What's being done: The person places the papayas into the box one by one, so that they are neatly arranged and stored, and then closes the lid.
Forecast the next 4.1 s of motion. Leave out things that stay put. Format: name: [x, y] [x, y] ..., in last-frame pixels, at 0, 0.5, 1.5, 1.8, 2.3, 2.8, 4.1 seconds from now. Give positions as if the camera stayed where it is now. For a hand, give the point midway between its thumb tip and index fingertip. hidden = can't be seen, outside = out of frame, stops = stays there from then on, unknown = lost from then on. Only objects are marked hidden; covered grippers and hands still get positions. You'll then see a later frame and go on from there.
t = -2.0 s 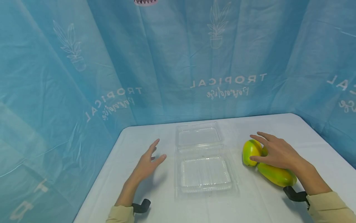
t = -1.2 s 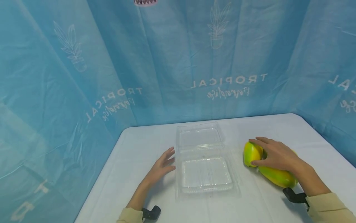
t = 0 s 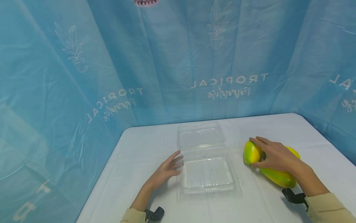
yellow-green papaya: [253, 152] [251, 150] [242, 146] [240, 146] [235, 146] [229, 148] [216, 156]
right hand: [246, 152] [244, 149] [236, 146] [234, 146] [230, 146] [224, 149] [211, 156]

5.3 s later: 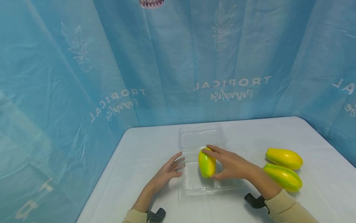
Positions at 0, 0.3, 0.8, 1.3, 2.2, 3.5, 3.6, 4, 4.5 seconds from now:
yellow-green papaya: [207, 163] [203, 165] [200, 167] [196, 169] [191, 172] stops
right hand: [202, 163] [199, 165] [195, 168] [191, 170] [187, 172] [206, 159] [207, 158] [211, 156] [215, 154]

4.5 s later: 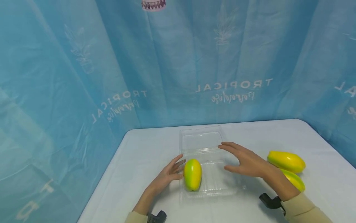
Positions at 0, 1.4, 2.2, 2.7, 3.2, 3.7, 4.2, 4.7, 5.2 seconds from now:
mostly yellow papaya: [286, 162] [286, 162] [286, 162] [286, 162] [279, 157] [280, 158] [278, 157] [269, 151] [258, 149]
right hand: [216, 156] [231, 154] [247, 151] [259, 152] [266, 157] [266, 158] [265, 156] [257, 151] [247, 149]

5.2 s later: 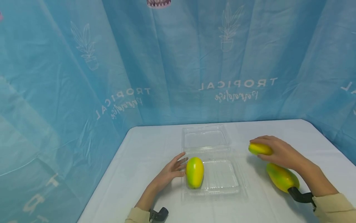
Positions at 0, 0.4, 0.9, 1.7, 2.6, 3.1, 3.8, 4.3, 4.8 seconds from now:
mostly yellow papaya: [261, 149] [254, 148] [246, 150] [234, 151] [221, 157] [217, 160] [216, 165] stops
right hand: [249, 149] [242, 148] [235, 150] [223, 152] [211, 157] [207, 160] [206, 166] stops

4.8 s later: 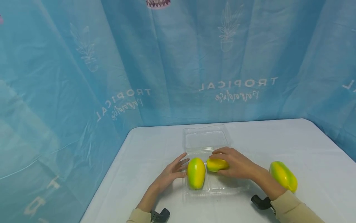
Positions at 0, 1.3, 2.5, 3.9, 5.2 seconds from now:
green-streaked yellow papaya: [284, 177] [284, 177] [284, 177] [279, 182] [271, 181]
right hand: [210, 165] [230, 154] [251, 162] [259, 172] [254, 171]

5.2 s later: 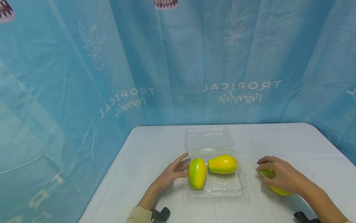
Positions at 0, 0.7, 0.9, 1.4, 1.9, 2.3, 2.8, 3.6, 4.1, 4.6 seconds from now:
green-streaked yellow papaya: [276, 181] [269, 176] [266, 174] [255, 167] [246, 167] [240, 167] [230, 170] [221, 177] [220, 180] [219, 183]
right hand: [255, 173] [251, 171] [248, 169] [242, 167] [233, 167] [228, 168] [219, 172] [210, 181] stops

